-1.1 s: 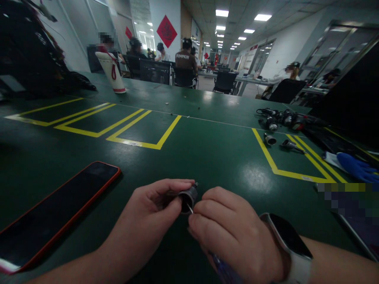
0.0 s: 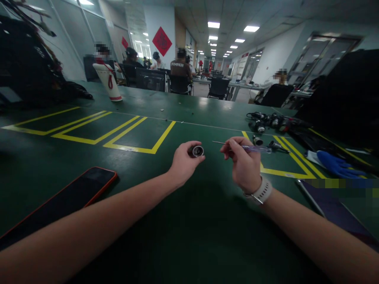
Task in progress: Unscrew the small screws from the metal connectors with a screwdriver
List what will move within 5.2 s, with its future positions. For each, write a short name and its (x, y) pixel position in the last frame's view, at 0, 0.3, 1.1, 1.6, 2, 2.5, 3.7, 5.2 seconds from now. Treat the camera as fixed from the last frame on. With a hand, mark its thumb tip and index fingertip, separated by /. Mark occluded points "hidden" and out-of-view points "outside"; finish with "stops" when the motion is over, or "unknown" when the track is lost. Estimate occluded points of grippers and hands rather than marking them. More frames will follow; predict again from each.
purple-handled screwdriver: (243, 147) (239, 147) (226, 153) (230, 150) stops
cylindrical metal connector: (197, 151) (208, 139) (211, 144) stops
left hand: (205, 158)/(201, 144) (215, 145)/(212, 136) (215, 150)/(216, 141) stops
right hand: (229, 142)/(226, 145) (230, 141)/(223, 143) (220, 151)/(218, 152) (222, 146)/(222, 149) stops

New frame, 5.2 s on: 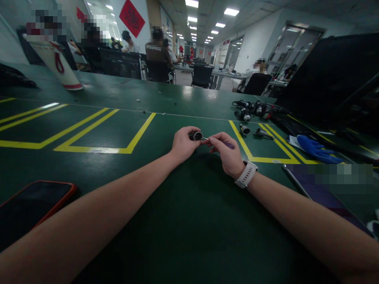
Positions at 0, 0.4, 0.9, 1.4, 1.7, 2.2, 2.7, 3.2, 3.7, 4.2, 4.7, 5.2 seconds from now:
left hand: (204, 142)/(201, 132) (203, 141)/(199, 132) (201, 141)/(199, 131) (201, 142)/(201, 133) (203, 145)/(204, 137) (203, 147)/(206, 139) (204, 147)/(205, 140) (204, 146)/(207, 139) (202, 147)/(205, 140) (204, 145)/(204, 138) (204, 141)/(202, 134) (202, 136)/(199, 131)
right hand: (210, 138)/(210, 142) (212, 138)/(211, 142) (206, 143)/(205, 147) (207, 143)/(206, 148) (208, 144)/(207, 149) (213, 140)/(212, 145) (213, 141)/(212, 146) (212, 141)/(211, 147) (212, 141)/(211, 147) (213, 139)/(212, 144) (215, 139)/(213, 143) (212, 139)/(210, 143)

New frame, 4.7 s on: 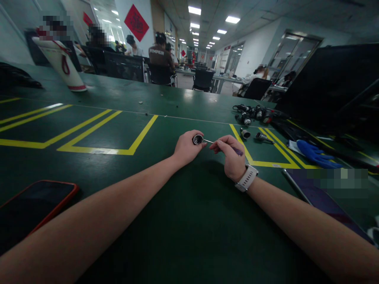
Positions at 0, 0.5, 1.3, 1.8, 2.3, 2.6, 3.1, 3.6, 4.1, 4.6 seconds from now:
purple-handled screwdriver: (225, 147) (224, 147) (224, 142) (217, 147) (249, 129) hidden hidden hidden (210, 165) (188, 227)
cylindrical metal connector: (198, 140) (195, 136) (203, 145) (206, 144) (240, 128) (255, 137) (252, 131) (253, 136) (254, 144) (254, 144)
cylindrical metal connector: (245, 134) (245, 134) (245, 134) (245, 134) (245, 134) (245, 134) (245, 134) (244, 124) (203, 167) (170, 226)
left hand: (206, 144)/(203, 137) (204, 139)/(201, 134) (207, 150)/(209, 139) (208, 154)/(213, 140) (215, 155)/(211, 136) (213, 153)/(212, 139) (212, 152)/(212, 140) (211, 150)/(211, 140) (204, 160)/(211, 160) (179, 227)/(188, 199)
right hand: (217, 142)/(215, 146) (214, 142)/(211, 146) (214, 139)/(214, 140) (206, 147)/(208, 143) (236, 128)/(240, 125) (256, 140)/(255, 138) (251, 131)/(252, 132) (232, 134)/(235, 131) (211, 167)/(204, 162) (185, 229)/(167, 214)

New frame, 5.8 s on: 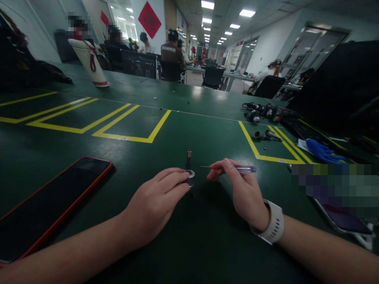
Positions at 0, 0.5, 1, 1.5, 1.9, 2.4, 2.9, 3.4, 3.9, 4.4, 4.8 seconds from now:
purple-handled screwdriver: (234, 168) (224, 176) (219, 184) (233, 183) (222, 208) (213, 221) (220, 228) (237, 166) (233, 166) (263, 181) (221, 232)
cylindrical metal connector: (189, 174) (182, 170) (181, 171) (180, 170) (181, 176) (179, 180) (179, 182) (187, 201) (191, 219) (189, 196) (188, 196)
small screw: (192, 196) (192, 196) (192, 196) (185, 184) hidden hidden hidden hidden hidden hidden hidden
left hand: (178, 192)/(196, 192) (179, 175)/(178, 169) (179, 173)/(177, 166) (179, 172)/(181, 160) (183, 182)/(183, 166) (184, 184)/(183, 172) (184, 182)/(182, 173) (192, 196)/(194, 189) (193, 211)/(198, 203) (195, 197)/(193, 184) (195, 200)/(192, 186)
right hand: (223, 161)/(211, 167) (212, 168)/(208, 187) (205, 177)/(201, 196) (221, 177)/(209, 191) (206, 206)/(196, 202) (200, 216)/(190, 215) (209, 218)/(199, 223) (227, 157)/(234, 175) (223, 160)/(230, 176) (249, 172)/(245, 193) (209, 237)/(211, 253)

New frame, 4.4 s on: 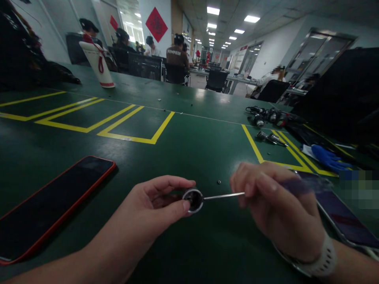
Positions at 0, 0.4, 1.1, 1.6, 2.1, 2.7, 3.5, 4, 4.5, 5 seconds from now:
purple-handled screwdriver: (272, 189) (227, 240) (213, 240) (209, 241) (207, 235) (209, 239) (288, 204) (239, 167) (250, 160) (246, 253)
left hand: (199, 202)/(197, 187) (199, 205)/(196, 190) (194, 202)/(194, 193) (194, 202)/(193, 193) (193, 201)/(194, 193) (193, 201)/(192, 197) (193, 202)/(192, 195) (198, 209)/(199, 194) (195, 196)/(196, 184) (200, 204)/(200, 187)
right hand: (257, 178)/(253, 201) (214, 245)/(216, 262) (201, 265)/(208, 270) (197, 269)/(204, 269) (193, 264)/(205, 264) (198, 263)/(204, 265) (250, 184)/(242, 206) (228, 159)/(232, 175) (245, 148)/(246, 163) (223, 237)/(218, 247)

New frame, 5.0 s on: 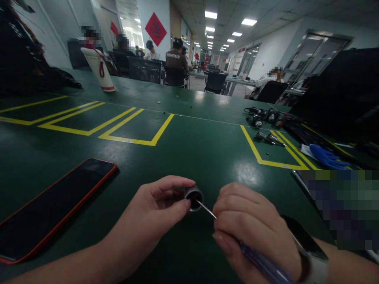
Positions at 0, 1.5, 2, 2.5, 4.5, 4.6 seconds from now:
purple-handled screwdriver: (240, 245) (207, 228) (223, 222) (224, 161) (210, 154) (211, 160)
cylindrical metal connector: (194, 198) (189, 205) (185, 183) (209, 163) hidden hidden
left hand: (197, 202)/(198, 186) (188, 202)/(203, 192) (182, 190)/(197, 181) (207, 170)/(217, 159) unknown
right hand: (218, 231)/(214, 242) (198, 247)/(209, 255) (207, 216)/(205, 215) (216, 160)/(212, 158) (201, 145)/(205, 142) (200, 154)/(203, 149)

